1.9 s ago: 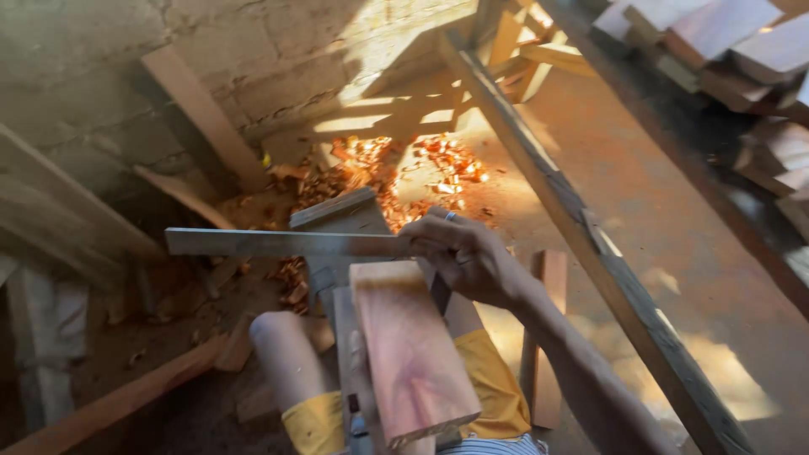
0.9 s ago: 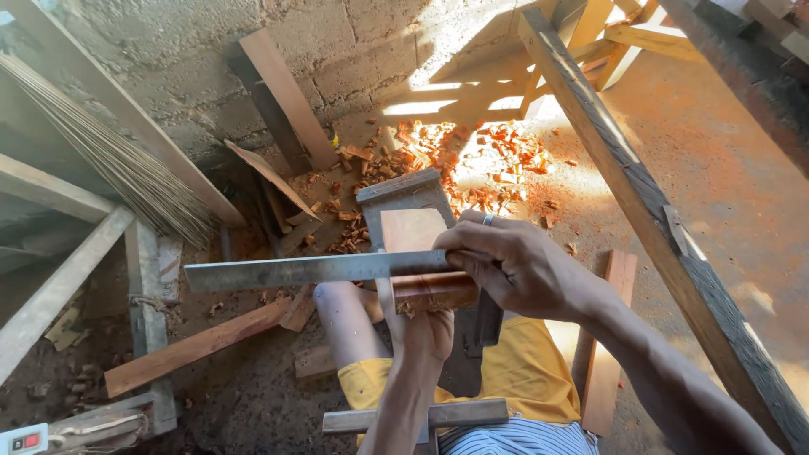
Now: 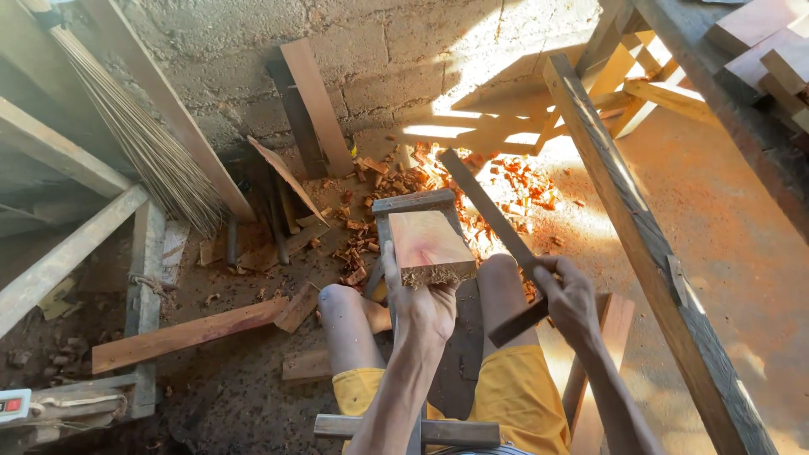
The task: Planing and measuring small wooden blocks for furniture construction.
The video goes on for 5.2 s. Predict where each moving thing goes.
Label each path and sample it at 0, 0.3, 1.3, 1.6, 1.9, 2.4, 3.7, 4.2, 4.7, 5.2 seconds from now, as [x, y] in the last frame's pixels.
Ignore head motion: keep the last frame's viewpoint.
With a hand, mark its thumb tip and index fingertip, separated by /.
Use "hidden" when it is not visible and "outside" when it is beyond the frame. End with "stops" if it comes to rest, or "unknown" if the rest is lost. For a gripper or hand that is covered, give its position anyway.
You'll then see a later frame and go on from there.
short reddish wooden block: [430, 245] [432, 249] [427, 244] [421, 252] [398, 250] [394, 224] [389, 224] [396, 231] [392, 216] [370, 164]
metal try square with dark handle: [498, 225] [496, 275] [492, 289] [489, 292] [511, 281] [408, 211] [437, 279] stops
long wooden hand plane with crossbar handle: [415, 430] [415, 430] [415, 430] [415, 430] [415, 430] [415, 430] [415, 430] [408, 381] [488, 372] [410, 203]
left hand: [389, 246]/[410, 225] [387, 246]/[417, 226] [461, 285]/[413, 233] [444, 301]/[410, 251] [405, 280]/[397, 255] [415, 250]/[393, 240] [410, 261]/[394, 261] [413, 275]/[400, 277] [420, 266]/[408, 265] [390, 237]/[375, 202]
right hand: [539, 269]/[532, 264] [530, 310]/[523, 308] [524, 322]/[520, 317] [523, 337]/[521, 330] [538, 322]/[535, 307] [460, 222]/[451, 223] [463, 355]/[471, 324] [413, 428]/[416, 399] [530, 427]/[525, 406] [411, 258]/[422, 222]

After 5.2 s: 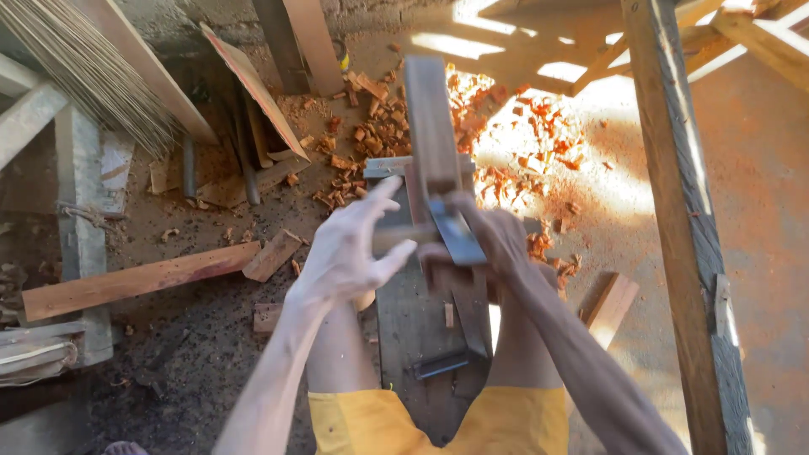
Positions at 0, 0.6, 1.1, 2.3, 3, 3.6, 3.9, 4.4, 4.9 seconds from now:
long wooden hand plane with crossbar handle: [441, 187] [434, 209] [421, 129] [415, 220] [407, 165] [407, 161] [408, 157] [432, 267] [415, 139]
left hand: [408, 245]/[386, 174] [469, 272]/[428, 210] [450, 189]/[416, 150] [452, 283]/[412, 226] [442, 222]/[406, 175] [439, 219]/[406, 174] [444, 206]/[409, 160] [461, 324]/[424, 266] [447, 207]/[415, 163]
right hand: [428, 254]/[450, 203] [438, 258]/[443, 219] [435, 192]/[430, 146] [429, 273]/[426, 229] [414, 215]/[421, 186] [416, 217]/[417, 186] [413, 196]/[419, 172] [442, 315]/[438, 272] [422, 204]/[425, 171]

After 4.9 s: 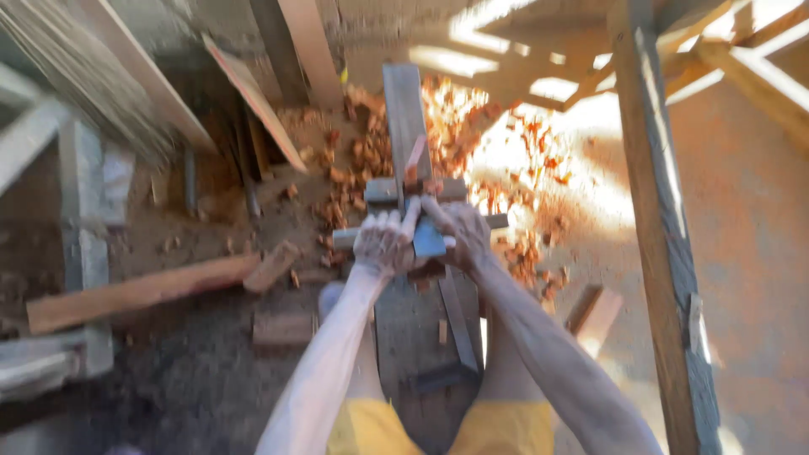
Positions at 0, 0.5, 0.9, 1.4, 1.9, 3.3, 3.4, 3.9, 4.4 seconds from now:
short reddish wooden block: [421, 289] [421, 289] [421, 289] [421, 289] [421, 289] [410, 270] [410, 269] [407, 254] [407, 259]
metal try square with dark handle: [455, 316] [455, 316] [455, 316] [455, 316] [455, 316] [492, 328] [483, 294] [345, 282] [340, 274]
long wooden hand plane with crossbar handle: [415, 186] [412, 168] [421, 204] [437, 354] [396, 441] [395, 449] stops
left hand: [444, 246]/[415, 204] [440, 216]/[409, 170] [453, 260]/[416, 215] [430, 389]/[435, 356] [434, 325]/[401, 289] [428, 308]/[411, 288] [427, 305]/[413, 281] [423, 288]/[409, 267] [422, 289]/[406, 267]
right hand: [420, 244]/[424, 213] [415, 203]/[419, 153] [422, 249]/[432, 230] [438, 446]/[452, 386] outside [503, 348]/[504, 334] [522, 323]/[517, 313] [441, 251]/[427, 252] [435, 244]/[422, 244]

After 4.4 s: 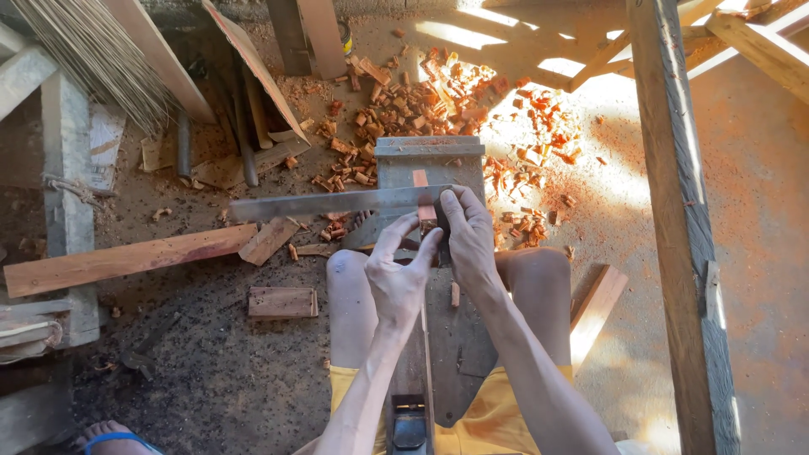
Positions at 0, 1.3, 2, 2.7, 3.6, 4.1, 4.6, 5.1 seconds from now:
short reddish wooden block: [425, 202] [431, 215] [443, 211] [443, 211] [443, 211] [443, 211] [450, 242] [443, 239]
metal try square with dark handle: [363, 200] [484, 246] [484, 246] [484, 246] [484, 246] [484, 246] [484, 246] [470, 237]
long wooden hand plane with crossbar handle: [408, 404] [438, 412] [487, 247] [422, 172] [411, 129] [415, 386] [412, 403] [410, 420]
left hand: [439, 237]/[421, 216] [432, 247]/[416, 243] [419, 243]/[408, 187] [457, 235]/[413, 182] [429, 195]/[411, 151] [443, 259]/[407, 230] [440, 266]/[420, 269] [443, 258]/[424, 255]
right hand: [450, 193]/[436, 196] [480, 436]/[457, 413] [462, 320]/[490, 263] [432, 218]/[446, 163] [437, 209]/[442, 166] [445, 409]/[437, 381] unknown

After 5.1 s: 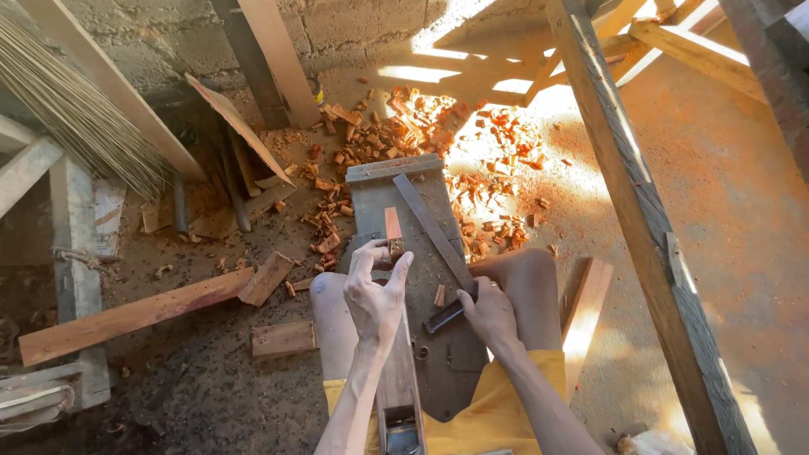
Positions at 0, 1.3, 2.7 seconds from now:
short reddish wooden block: [394, 234] [387, 230] outside
metal try square with dark handle: [440, 243] [340, 227] [456, 218]
right hand: [463, 295]/[481, 275] [409, 211]/[395, 220] outside

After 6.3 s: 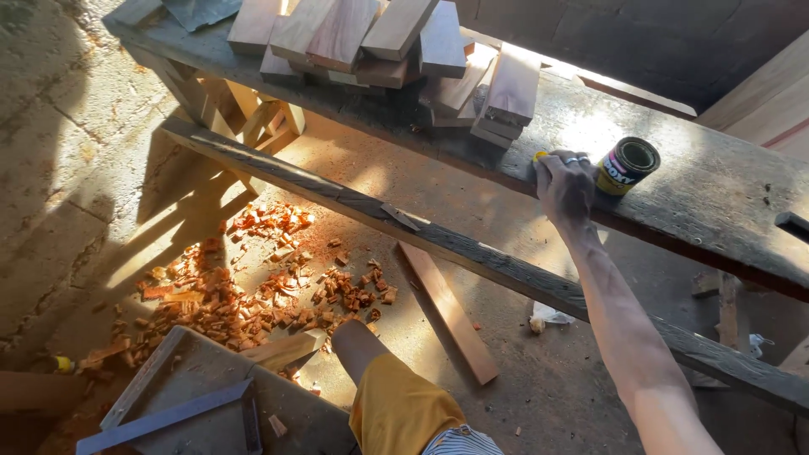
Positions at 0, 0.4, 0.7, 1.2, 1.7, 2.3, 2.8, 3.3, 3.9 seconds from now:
metal try square with dark handle: [183, 413] [183, 413] [183, 413] [183, 413] [183, 413] [183, 413] [183, 413] [212, 402] [133, 426]
long wooden hand plane with crossbar handle: hidden outside outside outside outside outside [334, 390] [336, 438] outside
left hand: outside/[274, 413] outside/[243, 407] outside outside outside outside outside [294, 427]/[277, 429] outside
right hand: [537, 161]/[541, 160] [491, 241]/[498, 222] outside/[458, 445] outside outside outside outside unknown

